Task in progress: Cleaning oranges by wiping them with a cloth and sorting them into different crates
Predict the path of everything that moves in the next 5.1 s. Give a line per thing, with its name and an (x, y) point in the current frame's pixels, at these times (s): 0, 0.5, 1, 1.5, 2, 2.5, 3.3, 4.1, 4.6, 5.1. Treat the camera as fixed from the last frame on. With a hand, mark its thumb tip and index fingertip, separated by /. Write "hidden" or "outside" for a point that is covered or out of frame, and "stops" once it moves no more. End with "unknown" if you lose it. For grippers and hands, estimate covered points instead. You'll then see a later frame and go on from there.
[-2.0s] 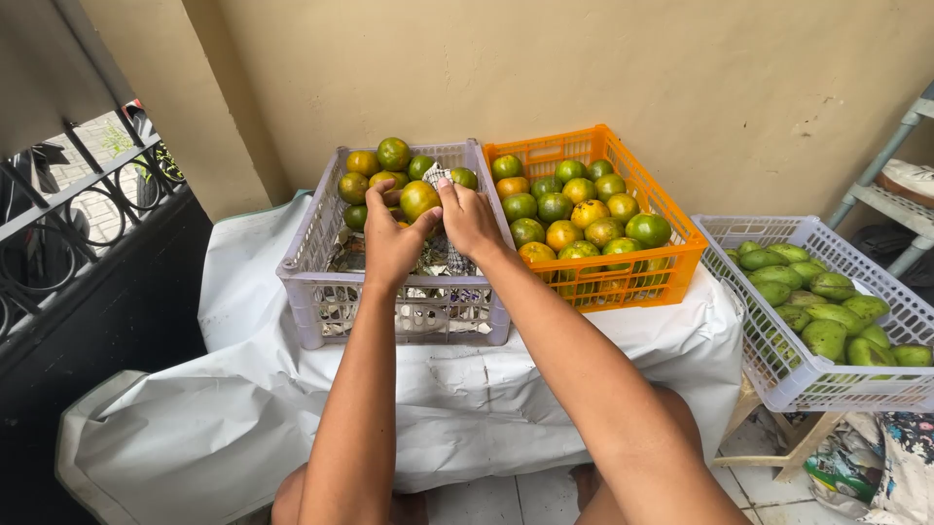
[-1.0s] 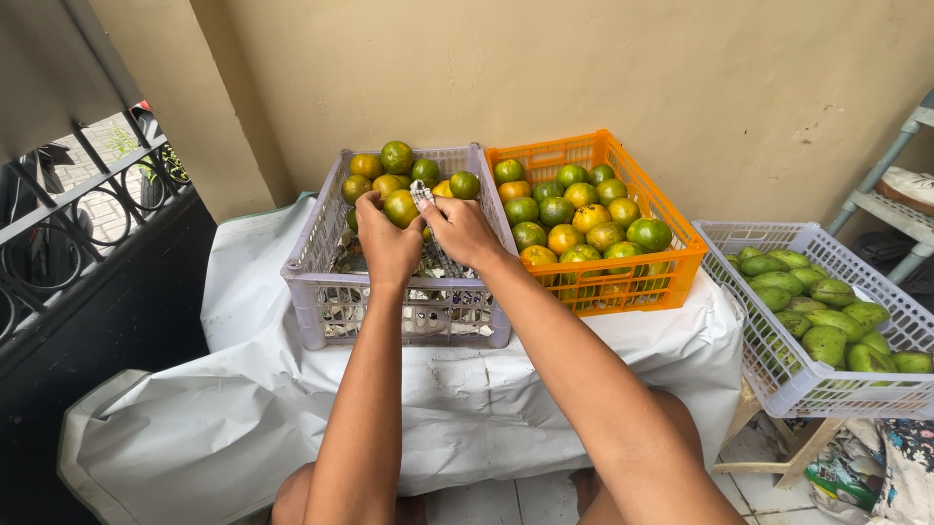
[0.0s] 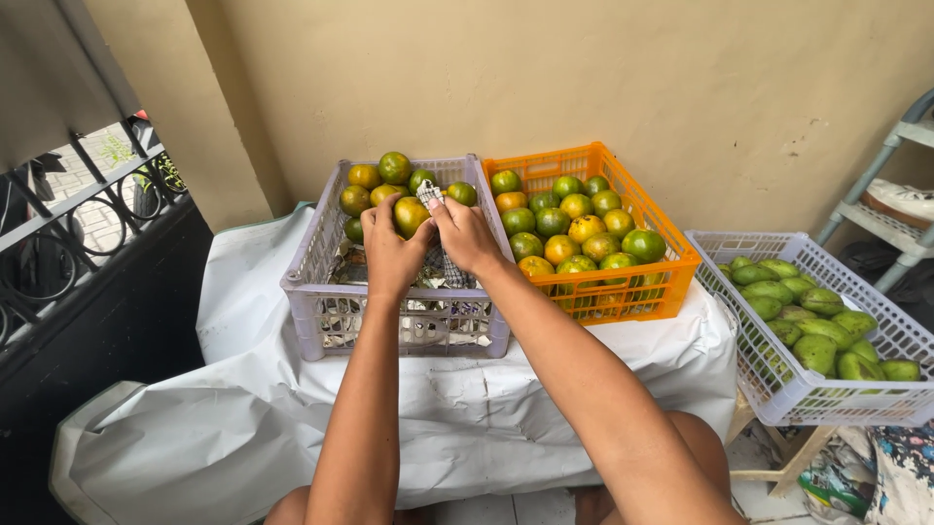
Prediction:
checkered cloth: (430, 195) (435, 184) (428, 205) (450, 217) (430, 182) (436, 205) (449, 230) (424, 228) (451, 205) (440, 235)
yellow-green orange: (410, 216) (431, 214) (408, 209) (430, 208) (420, 206) (414, 205) (427, 207) (396, 218) (439, 216) (415, 210)
left hand: (433, 223)/(399, 195) (443, 234)/(418, 197) (400, 201)/(397, 208) (434, 209)/(418, 196) (435, 218)/(415, 189) (424, 216)/(401, 191) (431, 215)/(411, 188) (408, 220)/(379, 216) (444, 237)/(431, 199) (414, 207)/(394, 203)
right hand: (436, 203)/(436, 227) (444, 190)/(431, 200) (430, 203)/(425, 218) (448, 183)/(433, 206) (427, 191)/(417, 192) (436, 189)/(420, 204) (449, 185)/(433, 206) (421, 217)/(427, 243) (454, 189)/(446, 215) (442, 202)/(439, 233)

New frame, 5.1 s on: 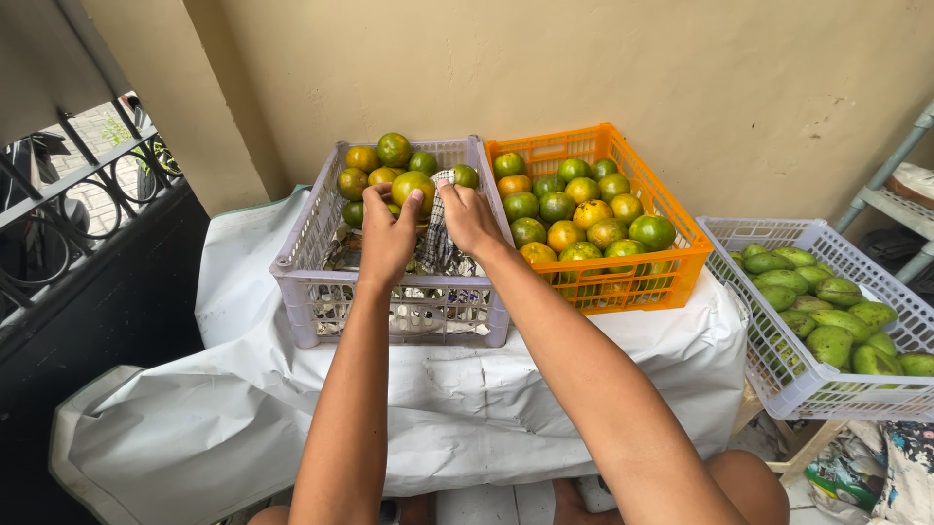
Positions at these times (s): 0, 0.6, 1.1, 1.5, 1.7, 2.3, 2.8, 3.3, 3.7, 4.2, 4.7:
checkered cloth: (439, 219) (431, 211) (454, 191) (438, 207) (442, 204) (445, 185) (439, 185) (513, 118) (558, 112) (544, 148) (549, 144)
yellow-green orange: (413, 193) (399, 195) (435, 197) (399, 192) (402, 190) (421, 190) (421, 192) (490, 96) (539, 89) (532, 146) (539, 163)
left hand: (412, 189)/(392, 185) (408, 197)/(379, 195) (445, 220)/(421, 182) (412, 199)/(372, 189) (412, 197)/(375, 188) (414, 206)/(406, 163) (423, 213)/(407, 173) (460, 229)/(438, 205) (464, 218)/(443, 201) stops
right hand: (441, 184)/(439, 217) (429, 193)/(429, 218) (457, 171)/(448, 197) (443, 185)/(440, 215) (445, 181)/(443, 212) (418, 178)/(426, 188) (407, 203)/(424, 180) (477, 90)/(495, 92) (536, 88)/(542, 93) (536, 162)/(550, 140) (556, 138)/(547, 131)

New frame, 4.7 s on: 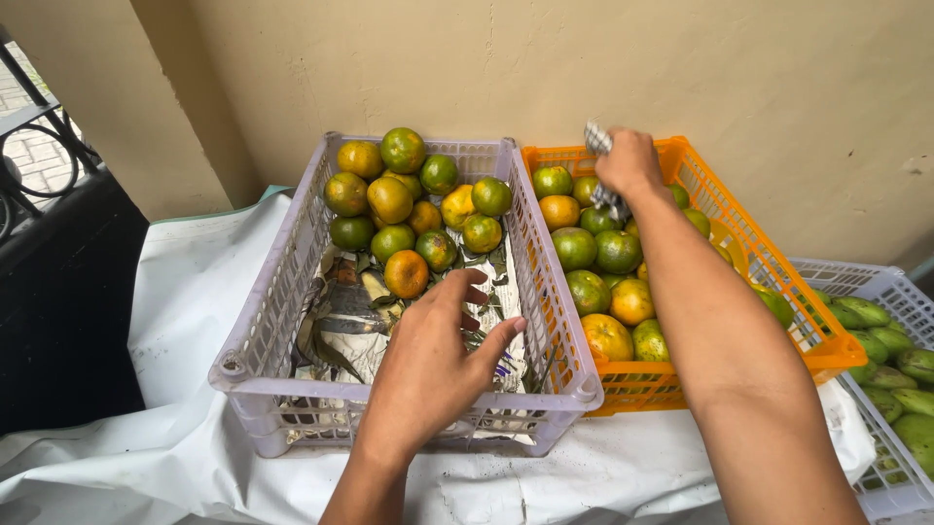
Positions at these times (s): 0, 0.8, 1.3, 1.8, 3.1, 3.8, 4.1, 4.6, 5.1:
checkered cloth: (603, 168) (468, 205) (587, 151) (578, 201) (477, 201) (439, 236) (447, 231) (425, 243) (427, 251)
green orange: (492, 197) (485, 199) (577, 121) (537, 136) (384, 237) (406, 253) (439, 269) (421, 270) (402, 260)
left hand: (513, 325)/(479, 287) (474, 295)/(451, 270) (471, 300)/(452, 278) (459, 286)/(432, 256) (415, 249)/(355, 229) (434, 269)/(384, 237) (466, 301)/(433, 246) (452, 294)/(414, 247) (428, 272)/(385, 240)
right hand: (613, 162)/(601, 150) (506, 221)/(476, 187) (567, 134)/(596, 97) (554, 132)/(552, 102) (480, 194)/(479, 174) (422, 248)/(414, 259) (453, 235)/(438, 260) (425, 253)/(406, 232) (419, 259)/(403, 241)

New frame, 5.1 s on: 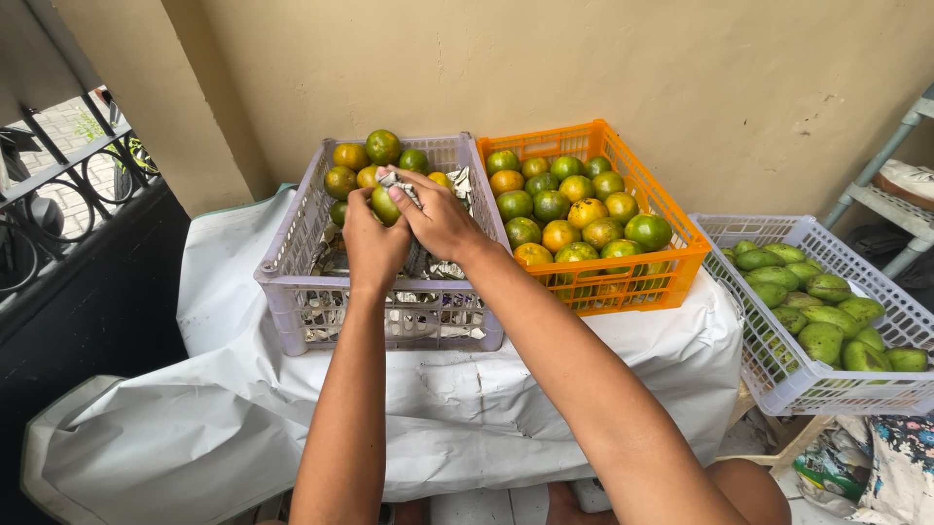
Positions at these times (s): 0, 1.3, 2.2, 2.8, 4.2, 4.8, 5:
left hand: (406, 210)/(375, 192) (399, 204)/(374, 190) (420, 210)/(384, 188) (402, 204)/(375, 185) (409, 213)/(382, 180) (412, 215)/(390, 179) (403, 214)/(370, 186)
right hand: (393, 186)/(384, 183) (390, 197)/(377, 179) (399, 180)/(383, 156) (394, 190)/(387, 167) (410, 179)/(407, 180) (406, 180)/(403, 174) (398, 187)/(399, 182)

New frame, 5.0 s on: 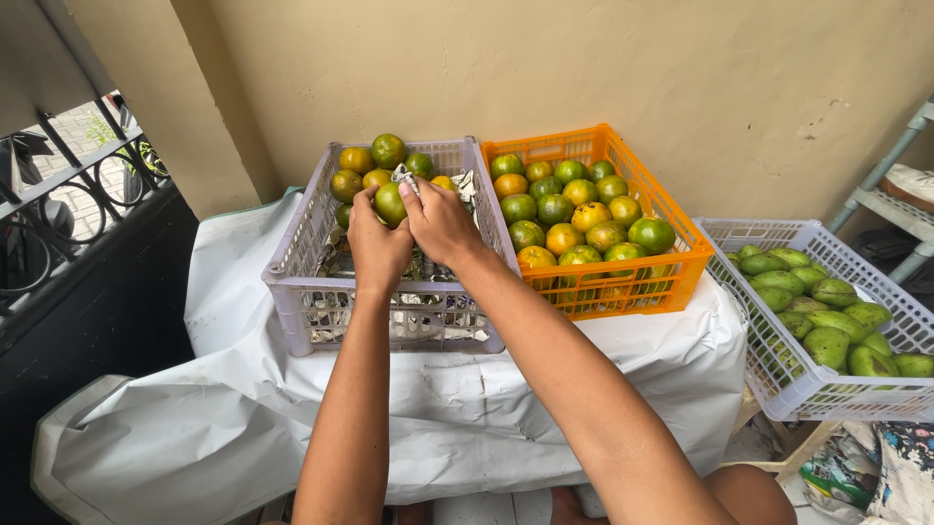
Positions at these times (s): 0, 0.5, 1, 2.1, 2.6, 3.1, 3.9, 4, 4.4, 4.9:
green orange: (391, 203) (403, 200) (404, 207) (404, 198) (401, 203) (399, 201) (386, 201) (384, 198) (404, 202) (410, 206)
left hand: (409, 217)/(376, 188) (421, 219)/(389, 190) (418, 219)/(394, 190) (417, 219)/(390, 185) (415, 217)/(392, 186) (415, 218)/(388, 183) (401, 204)/(375, 203) (399, 200)/(373, 202) (415, 216)/(389, 192) (423, 221)/(403, 191)
right hand: (405, 189)/(406, 184) (419, 179)/(416, 182) (407, 185)/(405, 180) (418, 174)/(415, 182) (408, 181)/(405, 180) (413, 182)/(412, 184) (401, 187)/(388, 174) (404, 183)/(390, 169) (418, 177)/(412, 188) (418, 179)/(413, 188)

